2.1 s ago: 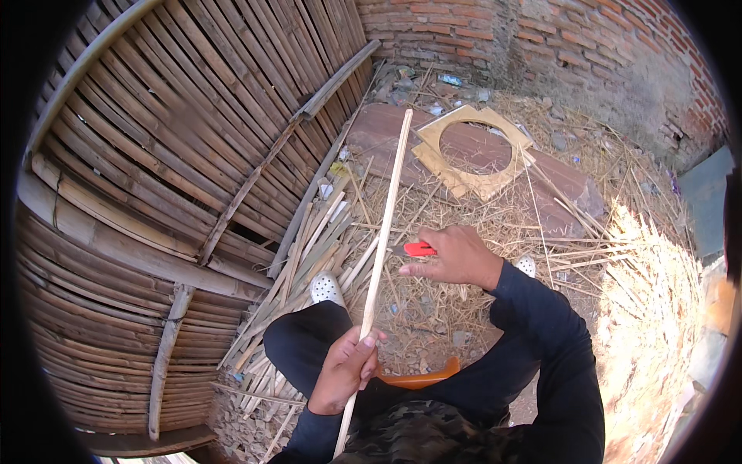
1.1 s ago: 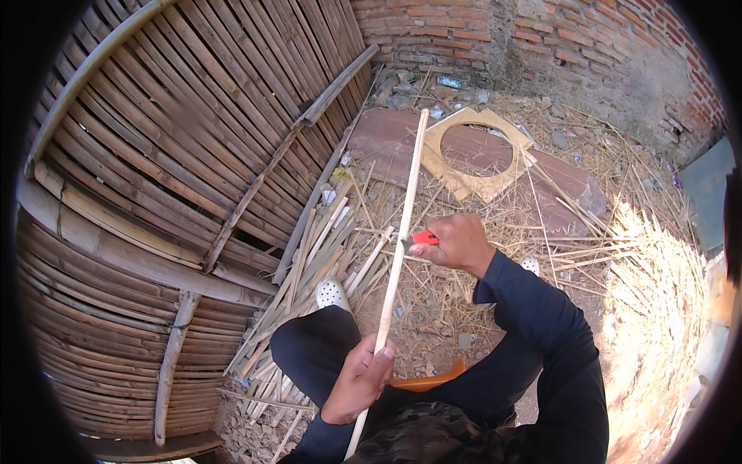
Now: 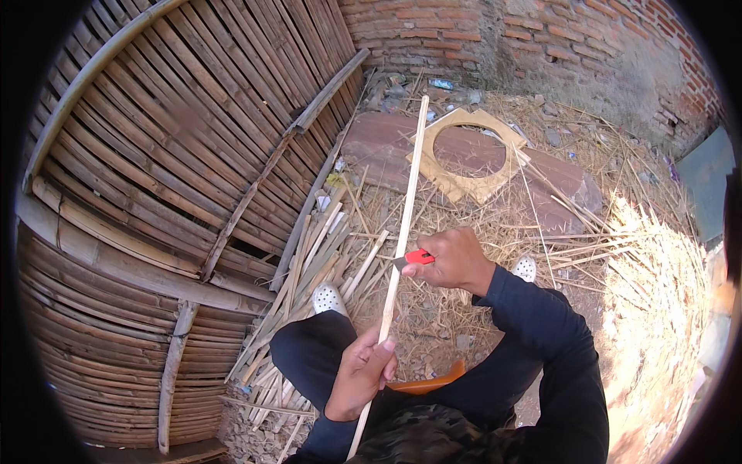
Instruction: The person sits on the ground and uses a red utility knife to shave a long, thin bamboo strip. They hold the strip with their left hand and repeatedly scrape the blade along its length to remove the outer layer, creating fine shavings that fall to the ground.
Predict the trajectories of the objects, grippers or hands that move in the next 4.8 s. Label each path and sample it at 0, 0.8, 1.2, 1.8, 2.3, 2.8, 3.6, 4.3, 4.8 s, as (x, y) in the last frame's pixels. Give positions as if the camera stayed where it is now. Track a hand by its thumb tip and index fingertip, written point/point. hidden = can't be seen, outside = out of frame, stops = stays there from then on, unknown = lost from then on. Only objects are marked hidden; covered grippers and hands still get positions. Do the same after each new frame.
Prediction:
long thin bamboo strip: (395, 273) (356, 280) (362, 271) (427, 315) (377, 247) (375, 246) (384, 263) (422, 301) (397, 238)
red utility knife: (419, 258) (368, 302) (396, 222) (392, 252) (389, 277) (388, 261) (410, 224) (488, 173) (448, 230)
left hand: (391, 338)/(397, 319) (352, 340)/(361, 325) (352, 346)/(360, 329) (379, 398)/(388, 379) (364, 310)/(372, 294) (364, 303)/(376, 295) (373, 333)/(379, 317) (390, 394)/(399, 377) (395, 323)/(391, 300)
right hand: (399, 286)/(429, 268) (358, 302)/(388, 286) (372, 245)/(404, 234) (490, 148)/(498, 171) (377, 289)/(403, 264) (375, 270)/(403, 254) (391, 234)/(419, 228) (486, 165)/(502, 177) (435, 243)/(456, 232)

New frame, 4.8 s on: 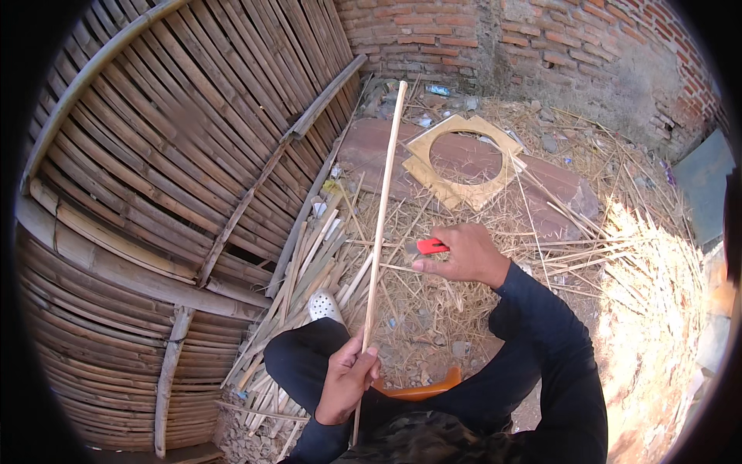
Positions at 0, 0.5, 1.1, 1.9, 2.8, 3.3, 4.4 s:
long thin bamboo strip: (377, 258) (422, 245) (363, 262) (379, 266) (380, 298) (360, 260) (381, 290)
red utility knife: (432, 246) (401, 253) (374, 277) (399, 242) (446, 173) (370, 281) (426, 178)
left hand: (376, 348)/(373, 322) (390, 332)/(395, 303) (352, 308)/(365, 294) (375, 332)/(369, 299) (348, 390)/(351, 364) (343, 311)/(359, 300) (363, 375)/(371, 351)
right hand: (417, 262)/(442, 247) (390, 279)/(417, 255) (359, 293)/(386, 274) (379, 273)/(406, 250) (430, 170)/(453, 183) (358, 279)/(390, 265) (403, 185)/(432, 192)

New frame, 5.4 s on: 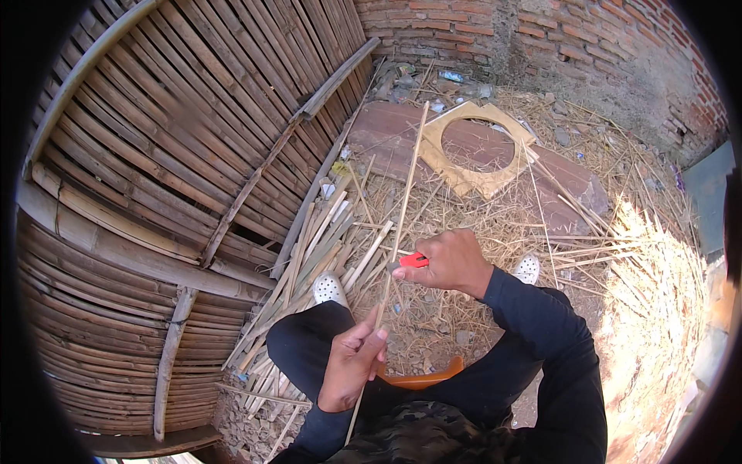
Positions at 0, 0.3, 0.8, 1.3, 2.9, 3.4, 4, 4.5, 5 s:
long thin bamboo strip: (392, 267) (378, 265) (370, 284) (390, 287) (431, 249) (407, 250) (440, 291) (422, 264) (399, 253)
red utility knife: (414, 261) (408, 237) (390, 274) (425, 220) (467, 163) (435, 200) (499, 156) (485, 189) (439, 249)
left hand: (384, 332)/(382, 308) (373, 335)/(368, 309) (363, 348)/(360, 323) (383, 363)/(378, 337) (417, 340)/(409, 315) (395, 328)/(389, 305) (416, 379)/(414, 352) (402, 346)/(410, 325) (391, 302)/(394, 286)
right hand: (392, 291)/(428, 272) (386, 269)/(418, 250) (375, 275)/(410, 266) (408, 226)/(440, 224) (448, 176)/(472, 181) (420, 202)/(442, 203) (500, 146)/(513, 163) (471, 194)/(495, 200) (438, 267)/(451, 246)

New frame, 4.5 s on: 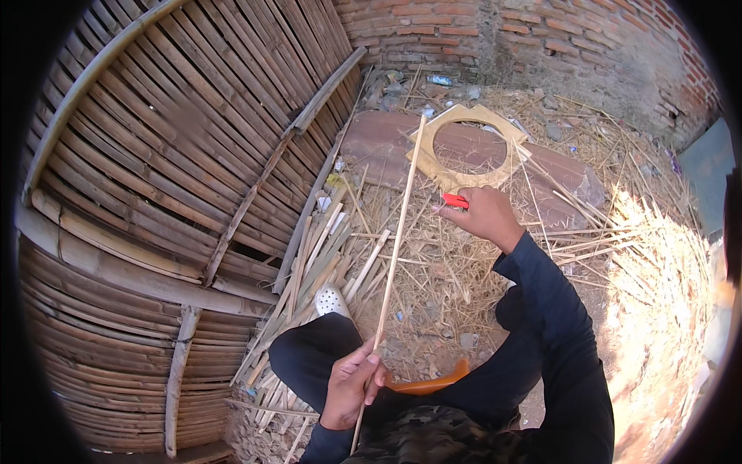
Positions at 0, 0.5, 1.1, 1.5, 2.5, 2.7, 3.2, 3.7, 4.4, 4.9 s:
long thin bamboo strip: (391, 278) (370, 269) (373, 252) (357, 257) (391, 297) (380, 278) (376, 298) (365, 309) (392, 247) (379, 271)
red utility knife: (456, 201) (412, 262) (391, 266) (411, 227) (411, 270) (407, 232) (409, 231) (474, 192) (412, 245) (407, 220)
left hand: (373, 355)/(383, 336) (363, 315)/(368, 299) (370, 291)/(384, 288) (359, 308)/(365, 310) (386, 354)/(388, 329) (374, 340)/(377, 318) (372, 368)/(376, 347) (352, 382)/(363, 366) (384, 322)/(393, 304) (368, 346)/(374, 323)
right hand: (440, 207)/(468, 210) (410, 279)/(424, 258) (393, 273)/(401, 256) (411, 239)/(425, 229) (397, 279)/(425, 265) (388, 256)/(413, 246) (398, 231)/(426, 227) (460, 187)/(482, 210) (399, 259)/(427, 243) (385, 237)/(419, 232)

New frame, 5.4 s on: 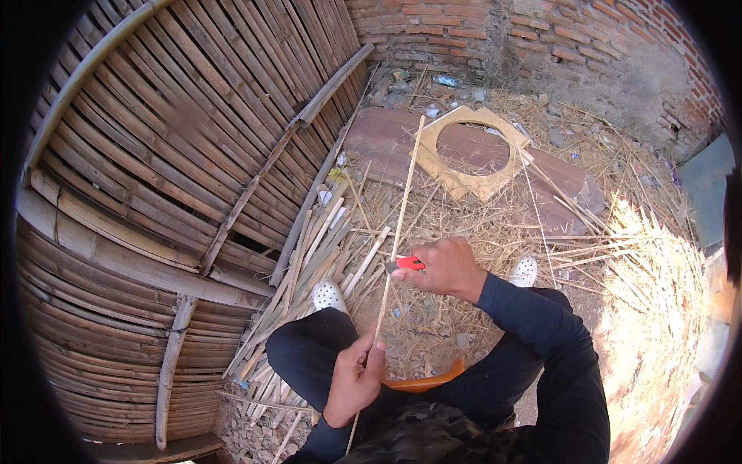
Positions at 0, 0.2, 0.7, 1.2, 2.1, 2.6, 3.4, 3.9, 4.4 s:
long thin bamboo strip: (388, 278) (384, 279) (387, 278) (385, 290) (420, 268) (444, 297) (401, 269) (400, 278) (490, 336)
red utility knife: (410, 263) (405, 269) (410, 238) (403, 272) (442, 230) (452, 318) (422, 249) (426, 234) (426, 245)
left hand: (385, 345)/(385, 318) (381, 345)/(380, 317) (380, 339)/(378, 313) (377, 358)/(373, 334) (409, 338)/(411, 317) (438, 371)/(444, 352) (391, 341)/(404, 325) (389, 368)/(402, 348) (407, 441)/(422, 419)
right hand: (393, 283)/(425, 271) (391, 289)/(419, 269) (391, 252)/(420, 247) (391, 271)/(418, 260) (421, 261)/(446, 250) (446, 317)/(467, 296) (406, 270)/(433, 253) (407, 251)/(440, 237) (513, 148)/(519, 175)

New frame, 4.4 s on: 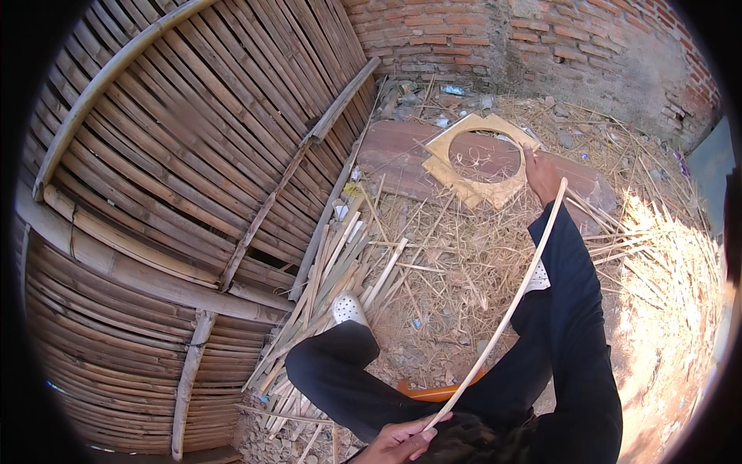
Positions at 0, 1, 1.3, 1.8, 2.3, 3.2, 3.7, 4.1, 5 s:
long thin bamboo strip: (504, 322) (428, 281) (399, 308) (430, 319) (401, 269) (392, 241) (384, 273) (391, 299) (405, 284)
red utility knife: (443, 242) (443, 259) (423, 266) (485, 187) (509, 165) (405, 264) (409, 250) (408, 308) (430, 258)
left hand: (429, 425)/(443, 405) (422, 345)/(424, 325) (399, 375)/(396, 348) (406, 394)/(411, 372) (389, 336)/(399, 323) (381, 287)/(399, 288) (377, 328)/(394, 327) (379, 358)/(399, 354) (392, 355)/(412, 352)
right hand: (519, 150)/(527, 176) (430, 273)/(452, 263) (408, 279)/(438, 264) (469, 186)/(490, 193) (498, 162)/(514, 182) (395, 265)/(422, 253) (395, 259)/(420, 251) (399, 307)/(427, 291) (413, 284)/(445, 267)

